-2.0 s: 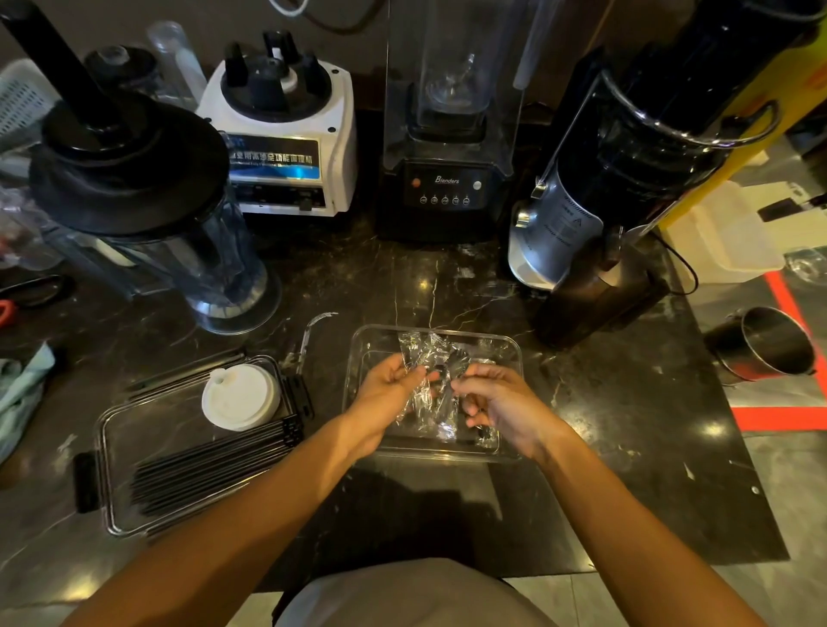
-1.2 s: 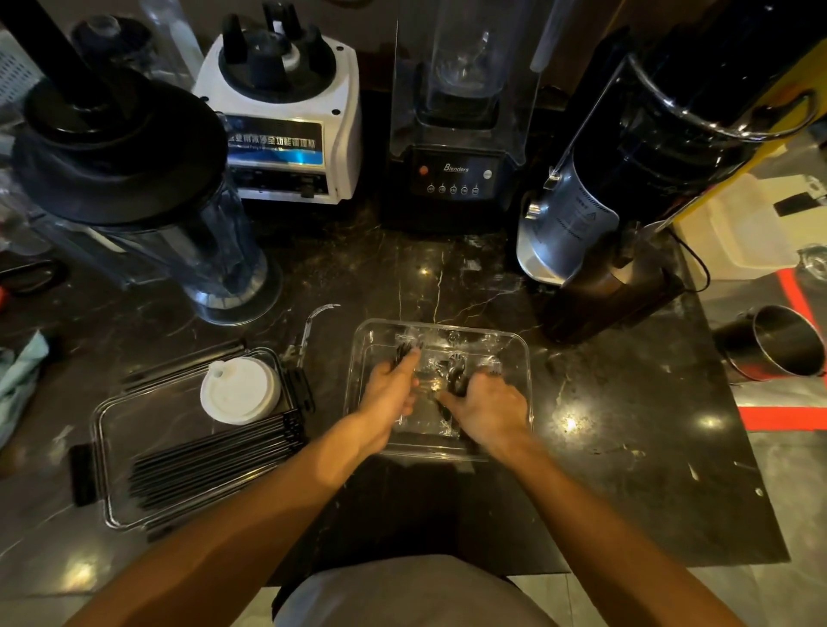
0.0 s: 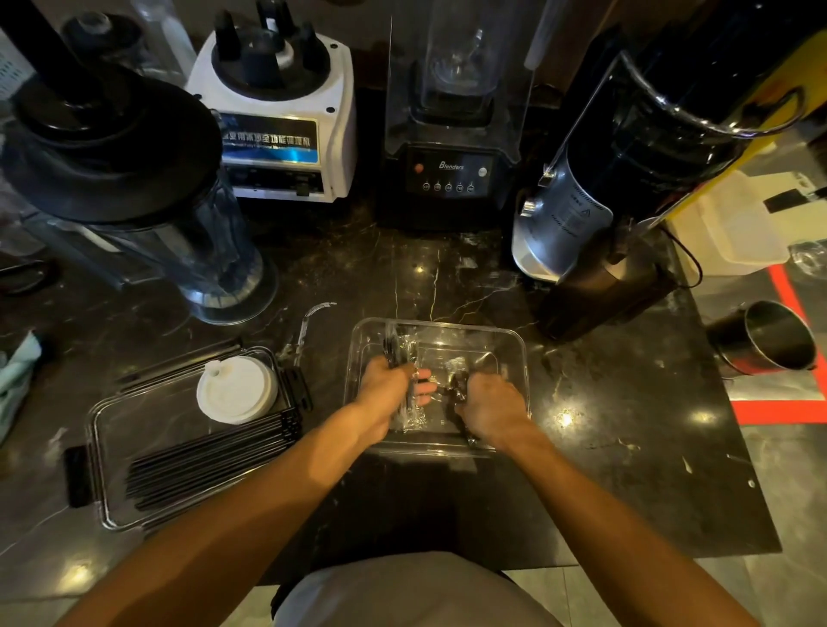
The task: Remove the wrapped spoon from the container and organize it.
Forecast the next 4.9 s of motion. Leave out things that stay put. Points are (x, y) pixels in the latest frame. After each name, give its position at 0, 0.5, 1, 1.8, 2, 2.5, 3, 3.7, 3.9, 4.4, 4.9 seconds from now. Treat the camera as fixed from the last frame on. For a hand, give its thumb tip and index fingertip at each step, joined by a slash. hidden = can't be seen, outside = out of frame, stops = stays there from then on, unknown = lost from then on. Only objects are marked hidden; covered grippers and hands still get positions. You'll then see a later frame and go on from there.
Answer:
bundle of plastic-wrapped black spoons: (410, 381) (401, 381) (394, 374) (423, 386) (429, 386) (413, 382) (423, 387) (430, 397) (431, 402) (449, 386) (452, 383)
left hand: (412, 367)/(415, 362) (408, 373)/(411, 367) (402, 374)/(401, 363) (432, 350)/(429, 356) (459, 363)/(444, 364) (439, 364)/(437, 363) (445, 350)/(444, 360) (455, 405)/(457, 401) (460, 417)/(449, 414) (451, 414)/(455, 398) (438, 403)/(444, 374)
right hand: (465, 400)/(468, 396) (456, 381)/(460, 395) (456, 380)/(457, 371) (443, 391)/(436, 400) (432, 400)/(425, 411) (438, 407)/(430, 404) (436, 389)/(433, 395) (458, 384)/(428, 348) (454, 374)/(432, 357) (460, 380)/(457, 375) (486, 400)/(481, 374)

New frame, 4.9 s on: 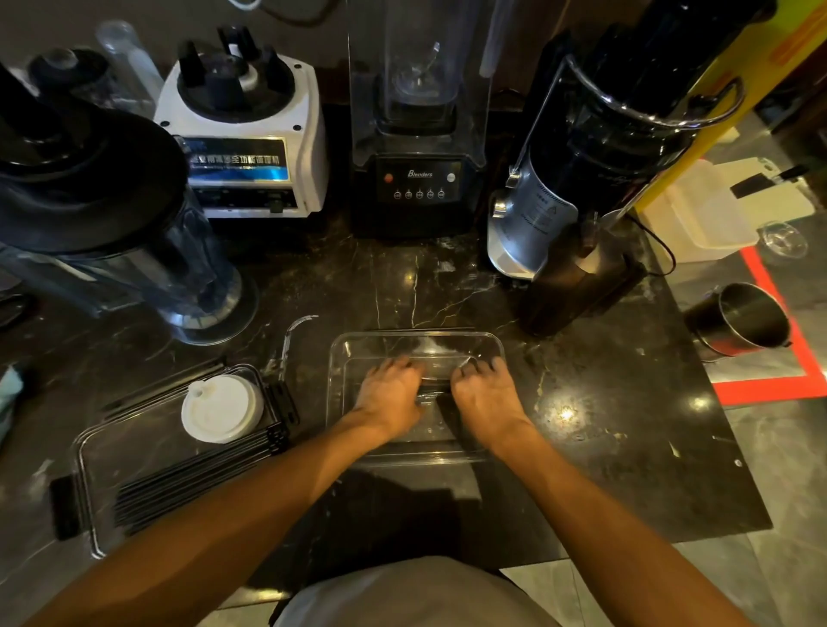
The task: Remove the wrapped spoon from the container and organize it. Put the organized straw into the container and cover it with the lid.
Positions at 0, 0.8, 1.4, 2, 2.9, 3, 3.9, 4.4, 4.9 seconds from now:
bundle of plastic-wrapped black spoons: (435, 385) (432, 371) (433, 367) (435, 369) (436, 374) (433, 376) (440, 377) stops
bundle of black straws: (198, 477) (198, 477) (198, 477) (198, 477) (198, 477) (198, 477) (176, 499) (183, 503) (195, 510)
left hand: (423, 407)/(427, 377) (415, 403)/(400, 360) (420, 389)/(417, 372) (415, 390)/(413, 378) (412, 402)/(409, 383) (409, 402)/(410, 384) (175, 533)/(143, 472) (165, 532)/(155, 475) (175, 536)/(176, 507)
right hand: (471, 400)/(465, 375) (440, 411)/(443, 410) (446, 408)/(450, 400) (448, 408)/(454, 411) (450, 416)/(458, 420) (443, 401)/(451, 410) (204, 518)/(163, 472) (201, 510)/(175, 471) (204, 519)/(197, 488)

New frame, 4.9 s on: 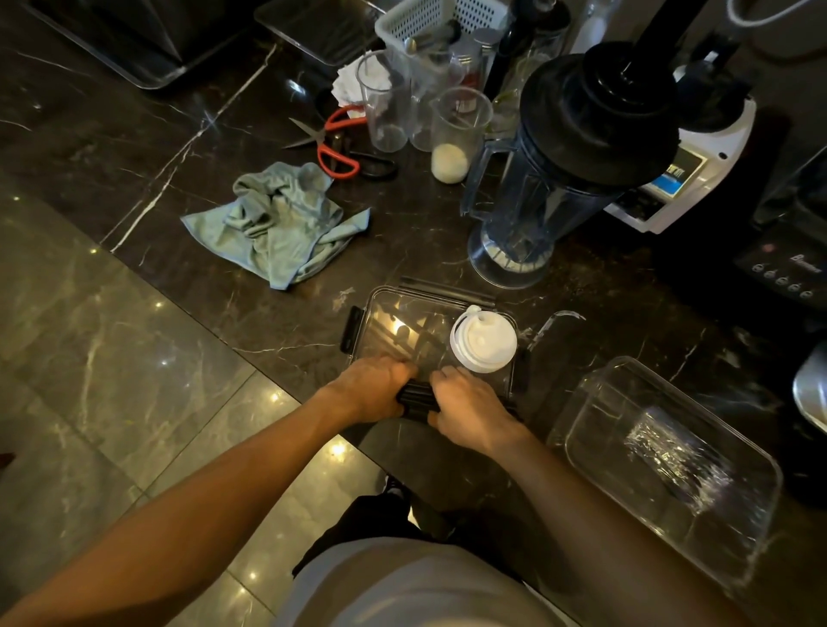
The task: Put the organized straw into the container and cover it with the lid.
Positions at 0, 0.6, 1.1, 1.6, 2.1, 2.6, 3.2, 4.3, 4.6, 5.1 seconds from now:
bundle of black straws: (417, 397) (415, 393) (502, 367) (657, 431) (650, 461) (639, 477) (646, 485) stops
left hand: (403, 405)/(411, 384) (409, 396)/(418, 382) (490, 376)/(494, 367) (638, 430)/(637, 421) (625, 462)/(633, 446) (612, 475)/(622, 466) (622, 490)/(630, 472) (655, 434)/(657, 419) (530, 328)/(522, 322) (466, 332)/(456, 341)
right hand: (429, 410)/(432, 383) (430, 404)/(430, 378) (506, 382)/(509, 356) (670, 468)/(664, 444) (660, 486)/(658, 468) (646, 504)/(635, 479) (652, 510)/(645, 486) (684, 404)/(678, 405) (576, 336)/(577, 336) (492, 342)/(503, 348)

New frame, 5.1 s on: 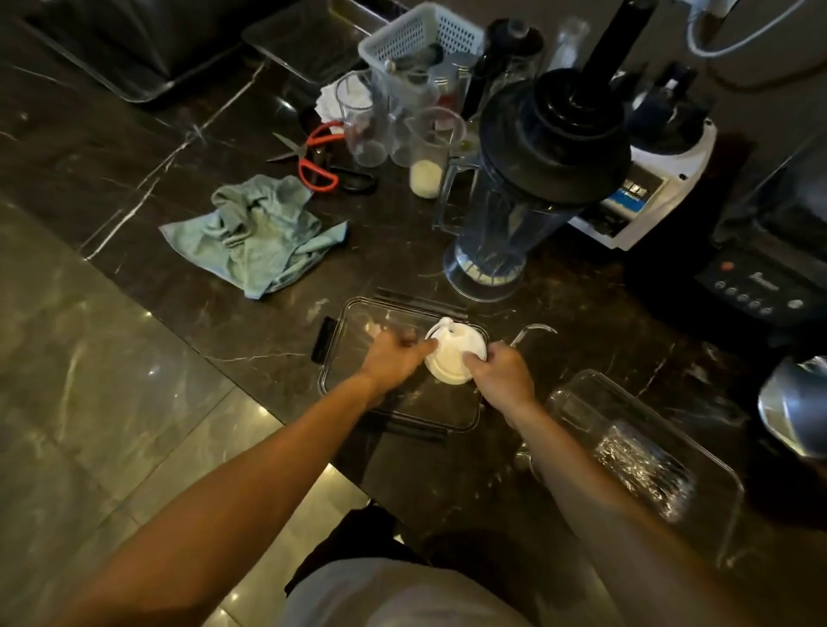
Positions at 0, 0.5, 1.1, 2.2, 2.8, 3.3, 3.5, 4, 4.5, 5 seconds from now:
stack of white cup lids: (455, 352) (444, 360) (612, 377) (585, 424) stops
clear lid with black latches: (403, 363) (403, 363) (403, 363) (403, 363) (403, 363) (410, 360) (406, 360) (403, 346) (445, 319) (689, 380)
left hand: (435, 343)/(427, 352) (434, 348)/(426, 353) (609, 369)/(593, 363) (607, 445)/(576, 414) (554, 381)/(550, 376) (367, 350)/(331, 325) (340, 349)/(311, 337) (317, 316)/(341, 326) (357, 259)/(384, 265) (559, 290)/(586, 321)
right hand: (462, 354)/(474, 360) (457, 360)/(462, 360) (641, 396)/(632, 395) (607, 430)/(600, 431) (623, 389)/(622, 390) (428, 414)/(430, 359) (416, 433)/(423, 365) (417, 442)/(427, 361) (525, 400)/(544, 356) outside

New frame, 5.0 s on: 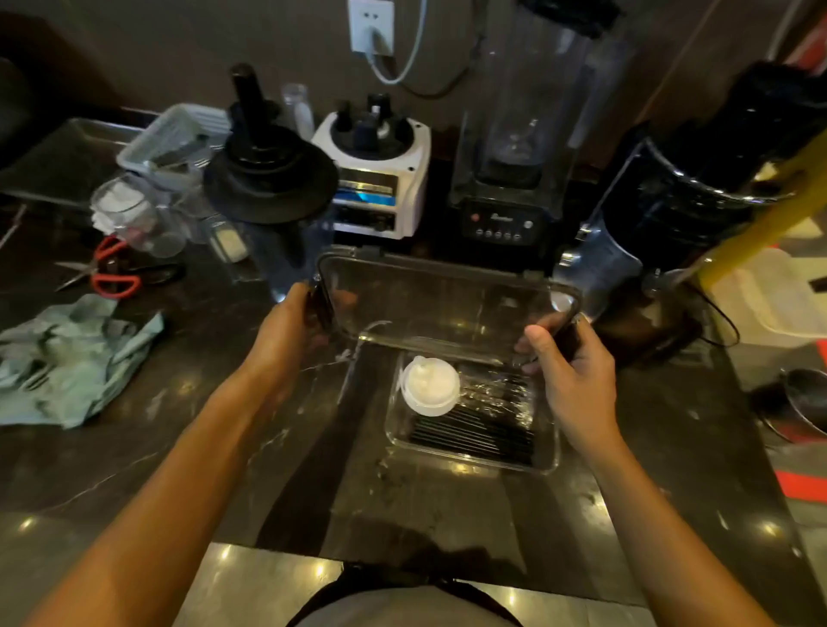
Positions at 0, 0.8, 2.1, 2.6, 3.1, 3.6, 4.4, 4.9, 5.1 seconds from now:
clear lid with black latches: (446, 308) (480, 403) (477, 401) (475, 408) (474, 406) stops
left hand: (310, 285)/(350, 299) (412, 372)/(406, 372) (396, 373)/(396, 376) (393, 379)/(387, 377) (397, 378)/(401, 391) (469, 373)/(475, 343) (488, 368)/(487, 337) (421, 424)/(405, 397) (419, 428)/(412, 408)
right hand: (532, 327)/(532, 327) (562, 399)/(561, 418) (563, 387)/(558, 408) (563, 400)/(565, 405) (560, 398)/(555, 421) (489, 451)/(541, 392) (501, 478)/(540, 407) (550, 443)/(538, 434) (549, 437)/(535, 431)

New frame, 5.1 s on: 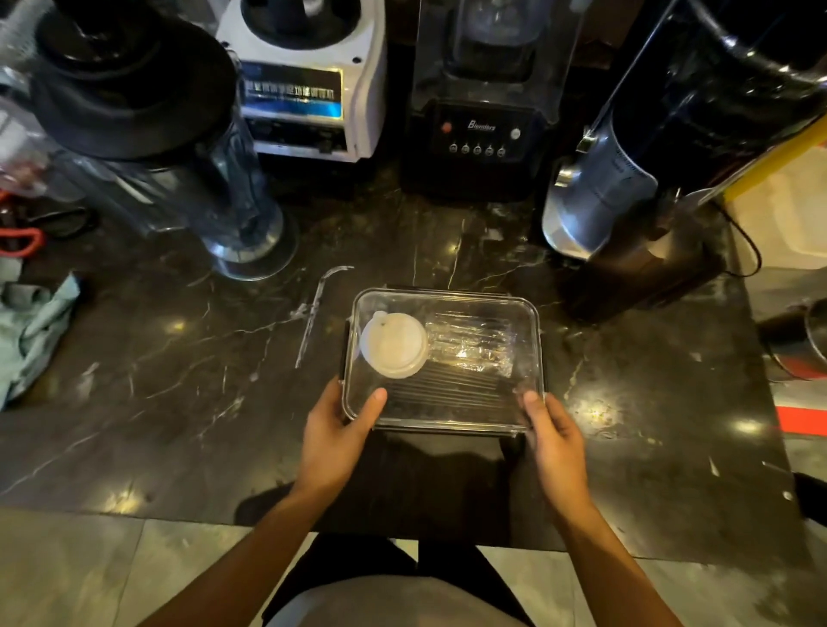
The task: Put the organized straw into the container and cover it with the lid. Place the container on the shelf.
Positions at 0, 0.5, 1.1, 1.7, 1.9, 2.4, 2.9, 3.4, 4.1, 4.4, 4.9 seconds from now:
bundle of plastic-wrapped black spoons: (469, 344) (474, 335) (562, 168) hidden hidden hidden hidden hidden hidden hidden hidden
bundle of black straws: (446, 389) (447, 380) (509, 271) hidden hidden hidden hidden hidden hidden hidden hidden
stack of white cup lids: (394, 344) (396, 336) (419, 140) hidden hidden hidden hidden hidden hidden hidden hidden
clear lid with black latches: (443, 359) (445, 340) (525, 129) hidden hidden hidden hidden hidden hidden hidden hidden
clear rectangular container: (443, 366) (445, 352) (523, 186) hidden hidden hidden hidden hidden hidden hidden hidden
left hand: (379, 399)/(372, 376) (381, 378)/(376, 357) (370, 194)/(376, 150) unknown
right hand: (529, 398)/(514, 391) (524, 389)/(520, 369) (688, 216)/(640, 212) unknown

